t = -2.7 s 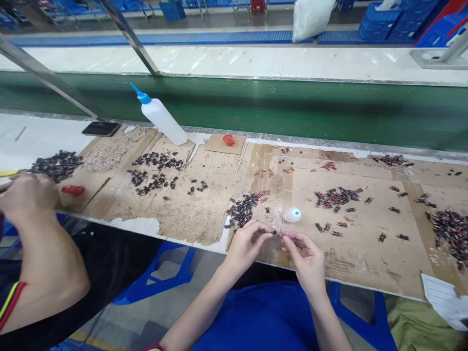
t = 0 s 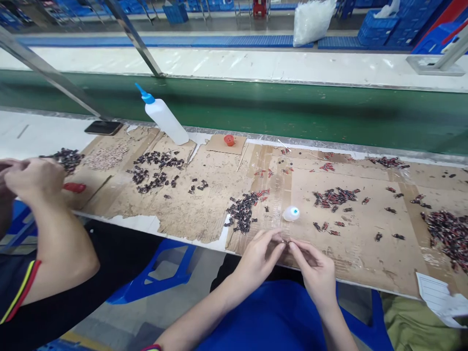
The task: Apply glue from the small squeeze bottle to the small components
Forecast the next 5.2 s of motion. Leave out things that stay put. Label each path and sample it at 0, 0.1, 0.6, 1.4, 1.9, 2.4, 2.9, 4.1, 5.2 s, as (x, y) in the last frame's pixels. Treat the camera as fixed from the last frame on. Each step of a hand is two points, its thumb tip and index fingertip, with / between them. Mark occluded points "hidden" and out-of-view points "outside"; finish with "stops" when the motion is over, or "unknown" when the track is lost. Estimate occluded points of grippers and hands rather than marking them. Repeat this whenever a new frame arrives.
small glue squeeze bottle with blue tip: (291, 214) (291, 214) (290, 215) (296, 226) (289, 222) (291, 223) (290, 222) (291, 210) (291, 210)
small black component: (284, 240) (299, 234) hidden hidden hidden hidden hidden hidden hidden
small red component: (288, 242) (302, 236) hidden hidden hidden hidden hidden hidden hidden
left hand: (280, 244)/(285, 233) (273, 237)/(278, 224) (258, 223)/(264, 224) (258, 226)/(263, 220) (258, 224)/(262, 221) (258, 224)/(261, 221) (258, 224)/(262, 221) (268, 175)/(269, 177) (259, 229)/(263, 230)
right hand: (292, 246)/(288, 243) (305, 240)/(302, 237) (282, 217)/(289, 210) (293, 220)/(291, 225) (287, 217)/(289, 231) (289, 218)/(290, 230) (287, 217)/(289, 230) (288, 223)/(311, 209) (274, 232)/(272, 231)

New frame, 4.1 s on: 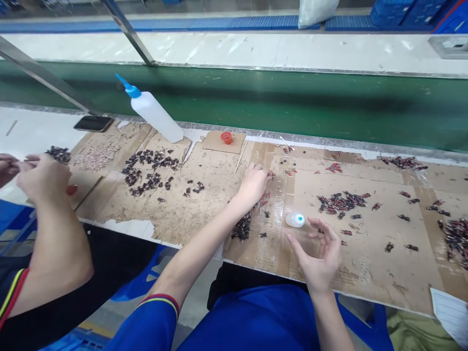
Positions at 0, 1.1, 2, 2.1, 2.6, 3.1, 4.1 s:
small glue squeeze bottle with blue tip: (295, 219) (295, 219) (295, 219) (295, 219) (295, 219) (295, 219) (304, 234)
small black component: (263, 235) (264, 238) (264, 249) (264, 249) (271, 250) (316, 237) hidden
small red component: hidden (272, 238) (267, 249) (267, 249) (275, 251) (320, 238) hidden
left hand: (269, 177)/(270, 179) (259, 237)/(263, 239) (257, 247)/(265, 251) (258, 248)/(265, 251) (266, 253)/(269, 251) (274, 235)/(280, 226) (259, 230)/(264, 224)
right hand: (290, 234)/(316, 220) (274, 244)/(272, 240) (266, 250)/(266, 248) (266, 251)/(266, 250) (275, 255)/(277, 242) (317, 244)/(316, 236) (300, 228)/(301, 230)

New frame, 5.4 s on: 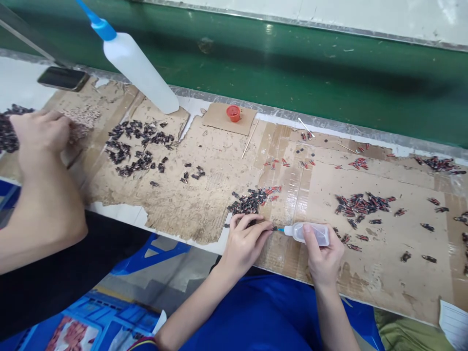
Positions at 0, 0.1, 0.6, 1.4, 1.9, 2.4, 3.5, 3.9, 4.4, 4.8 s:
small glue squeeze bottle with blue tip: (307, 232) (307, 232) (324, 222) (314, 218) stops
small black component: (274, 228) (274, 228) (274, 230) (274, 234) hidden hidden (282, 254) (284, 254) (283, 251) (320, 246)
small red component: hidden hidden hidden hidden hidden (301, 240) (286, 256) (288, 255) (288, 253) (325, 249)
left hand: (269, 227)/(272, 226) (269, 228)/(273, 227) (269, 229)/(273, 227) (273, 211)/(279, 215) (284, 260)/(280, 258) (271, 228)/(276, 224) (281, 256)/(288, 257) (280, 257)/(287, 256) (280, 258)/(284, 252) (294, 249)/(297, 244)
right hand: (306, 225)/(306, 234) (306, 224)/(306, 234) (316, 229)/(331, 230) (285, 250)/(296, 245) (279, 258)/(278, 252) (302, 244)/(302, 235) (287, 258)/(288, 257) (285, 258)/(286, 257) (287, 259)/(286, 259) (327, 254)/(326, 252)

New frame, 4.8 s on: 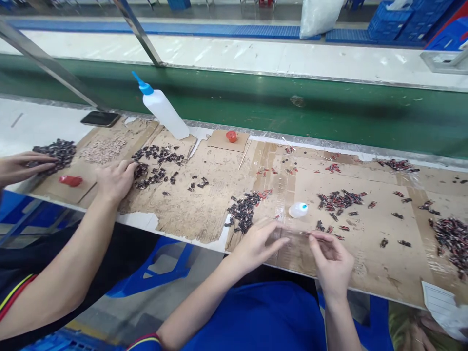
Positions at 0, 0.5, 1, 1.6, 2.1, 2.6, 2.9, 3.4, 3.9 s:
small glue squeeze bottle with blue tip: (298, 210) (299, 210) (317, 222) (318, 231) (301, 233) (295, 231) stops
left hand: (283, 235)/(285, 231) (255, 201)/(256, 206) (262, 207)/(269, 210) (272, 232)/(275, 234) (263, 232)/(267, 229) (263, 230)/(267, 228) (263, 230)/(266, 224) stops
right hand: (310, 236)/(310, 237) (288, 209)/(295, 204) (320, 223)/(315, 221) (319, 226)/(312, 228) (296, 228)/(294, 235) (289, 226)/(289, 234) stops

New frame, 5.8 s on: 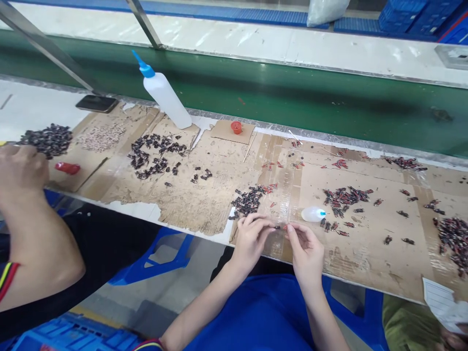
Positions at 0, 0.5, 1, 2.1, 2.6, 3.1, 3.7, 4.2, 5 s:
small glue squeeze bottle with blue tip: (313, 214) (313, 214) (313, 214) (313, 214) (313, 214) (324, 222) (330, 231) (335, 233) (308, 229)
small black component: (278, 227) (283, 231) (284, 235) (288, 238) hidden hidden hidden hidden hidden
small red component: (286, 227) (288, 231) (287, 234) (293, 238) hidden hidden hidden hidden hidden
left hand: (271, 226)/(275, 229) (280, 234)/(285, 231) (282, 237)/(285, 237) (288, 240)/(289, 240) (266, 208)/(271, 204) (259, 193)/(264, 194) (265, 195)/(268, 200) (277, 225)/(281, 228) (272, 226)/(278, 223)
right hand: (289, 227)/(288, 226) (289, 236)/(289, 232) (290, 240)/(283, 237) (295, 242)/(292, 238) (332, 231)/(340, 223) (309, 220)/(319, 218) (323, 232)/(323, 221) (334, 232)/(328, 228) (302, 225)/(298, 230)

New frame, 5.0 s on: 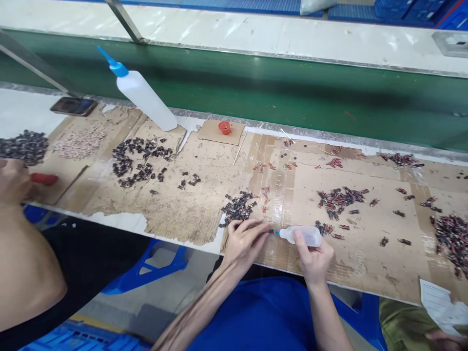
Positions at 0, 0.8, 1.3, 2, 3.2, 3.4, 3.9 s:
small glue squeeze bottle with blue tip: (301, 235) (300, 235) (312, 233) (304, 216) stops
small black component: (271, 231) (271, 231) (271, 230) (269, 231) (273, 234) (275, 237) (277, 242)
left hand: (264, 232)/(270, 229) (265, 229)/(269, 230) (265, 229)/(269, 230) (262, 209)/(268, 212) (267, 234)/(272, 235) (270, 240)/(276, 238) (274, 244)/(276, 243)
right hand: (294, 231)/(291, 235) (294, 231)/(291, 236) (308, 229)/(305, 232) (295, 227)/(328, 216) (283, 239)/(281, 236) (283, 242)/(279, 239) (280, 247)/(277, 244)

